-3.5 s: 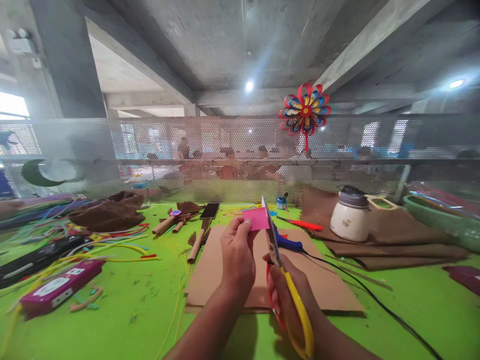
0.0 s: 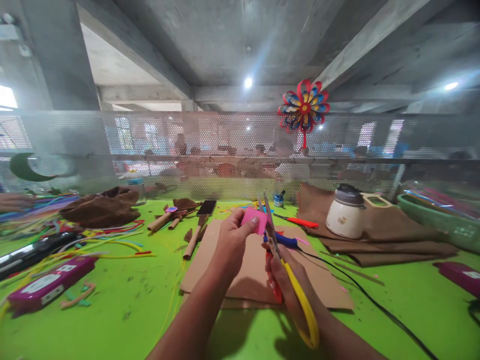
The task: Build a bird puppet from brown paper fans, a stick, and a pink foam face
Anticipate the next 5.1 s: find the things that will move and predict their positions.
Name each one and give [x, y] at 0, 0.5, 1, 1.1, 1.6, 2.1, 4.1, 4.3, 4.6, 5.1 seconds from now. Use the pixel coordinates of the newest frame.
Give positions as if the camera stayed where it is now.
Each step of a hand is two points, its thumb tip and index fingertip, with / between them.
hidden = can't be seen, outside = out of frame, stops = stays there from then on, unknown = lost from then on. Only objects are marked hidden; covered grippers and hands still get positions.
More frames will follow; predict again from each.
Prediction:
left hand: [261, 219]/[259, 220] [258, 216]/[255, 222] [257, 215]/[253, 223] [256, 215]/[252, 223] [255, 214]/[252, 220] [254, 213]/[251, 219] [266, 219]/[265, 222] [266, 219]/[265, 223] stops

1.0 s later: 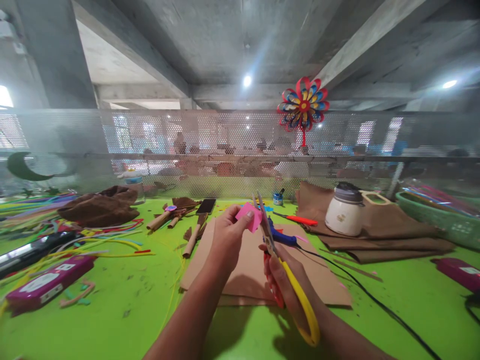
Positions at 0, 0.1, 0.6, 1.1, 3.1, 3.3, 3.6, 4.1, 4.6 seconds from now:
pink foam piece: [250, 217] [249, 216] [248, 215] [247, 214] [260, 220] [260, 220] [259, 219] [255, 219] [253, 218]
left hand: [256, 213]/[252, 220] [255, 213]/[251, 221] [254, 212]/[251, 218] [253, 211]/[250, 217] [265, 217]/[264, 219] [265, 217]/[264, 220] [264, 216]/[264, 220] [262, 215]/[262, 218] [258, 214]/[259, 217]

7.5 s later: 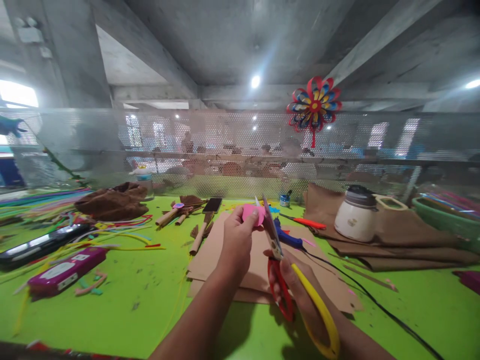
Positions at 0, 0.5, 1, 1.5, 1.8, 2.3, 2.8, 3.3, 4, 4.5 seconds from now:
pink foam piece: [253, 215] [260, 218] [261, 218] [262, 218] [263, 219] [262, 218] [263, 219] [264, 219] [263, 219] [260, 217]
left hand: [261, 212]/[261, 215] [268, 215]/[269, 220] stops
right hand: [280, 255]/[264, 257] [283, 257]/[265, 253] [285, 256]/[266, 254] [284, 255]/[268, 247] [286, 255]/[268, 249] [288, 253]/[267, 251] [284, 256]/[266, 250] [284, 257]/[266, 250] [285, 256]/[267, 251] [287, 255]/[266, 255]

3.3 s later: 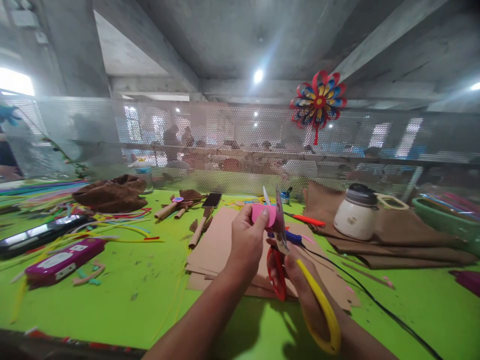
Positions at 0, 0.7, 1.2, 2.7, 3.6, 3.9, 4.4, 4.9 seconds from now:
pink foam piece: [264, 214] [263, 214] [260, 212] [255, 210] [252, 209] stops
left hand: [269, 212]/[268, 218] [269, 211]/[268, 217] [268, 209]/[269, 216] [262, 207]/[260, 214] [259, 206]/[257, 211] stops
right hand: [284, 252]/[266, 246] [286, 251]/[267, 247] [287, 250]/[265, 250] [285, 252]/[265, 255] [282, 251]/[264, 259] stops

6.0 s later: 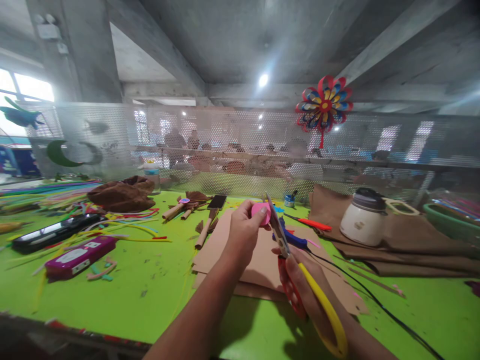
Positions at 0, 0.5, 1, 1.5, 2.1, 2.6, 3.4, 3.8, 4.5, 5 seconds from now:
pink foam piece: [261, 213] [262, 213] [260, 211] [259, 211] [255, 209] [252, 208] [259, 210] [274, 215] [286, 228] [288, 227]
scissors with red and yellow handles: [287, 256] [288, 255] [287, 255] [286, 257] [285, 257] [284, 258] [285, 259] [284, 276] [288, 276] [288, 276]
left hand: [269, 210]/[266, 215] [270, 208]/[268, 213] [266, 207]/[264, 212] [265, 204]/[263, 211] [262, 205]/[261, 210] [259, 205]/[258, 208] [268, 207]/[266, 209] [275, 209]/[280, 216] [289, 222]/[287, 227] [282, 216]/[282, 230]
right hand: [284, 255]/[271, 253] [287, 252]/[272, 254] [287, 253]/[271, 258] [286, 254]/[271, 259] [282, 256]/[268, 262] [280, 259]/[268, 268] [277, 264]/[279, 267] [290, 275]/[285, 266] [294, 222]/[291, 233] [294, 222]/[295, 233]

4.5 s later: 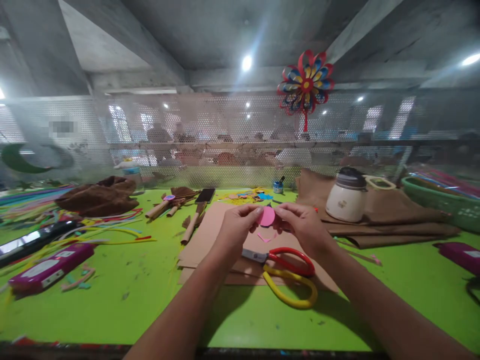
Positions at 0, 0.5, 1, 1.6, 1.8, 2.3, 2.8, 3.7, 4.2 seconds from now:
pink foam piece: [266, 216] [268, 215] [268, 211] [267, 212] [266, 212] [245, 199] [246, 205] [225, 197] hidden
scissors with red and yellow handles: [271, 263] [271, 263] [271, 263] [271, 263] [271, 263] [271, 263] [271, 263] [268, 266] [335, 223]
thin pink foam offcut: [265, 240] [265, 240] [265, 240] [265, 240] [265, 240] [264, 239] [275, 236] [300, 230] hidden
left hand: [268, 210]/[267, 215] [260, 205]/[262, 218] [264, 214]/[262, 217] [262, 215]/[261, 218] [256, 211]/[259, 220] [243, 202]/[241, 206] [245, 210]/[243, 211] [224, 200]/[222, 202] unknown
right hand: [273, 209]/[271, 220] [274, 209]/[276, 220] [284, 196]/[277, 215] [273, 209]/[275, 220] [272, 211]/[276, 221] [266, 233]/[269, 237] [274, 230]/[274, 236] [283, 281]/[274, 268] [353, 240]/[338, 221]

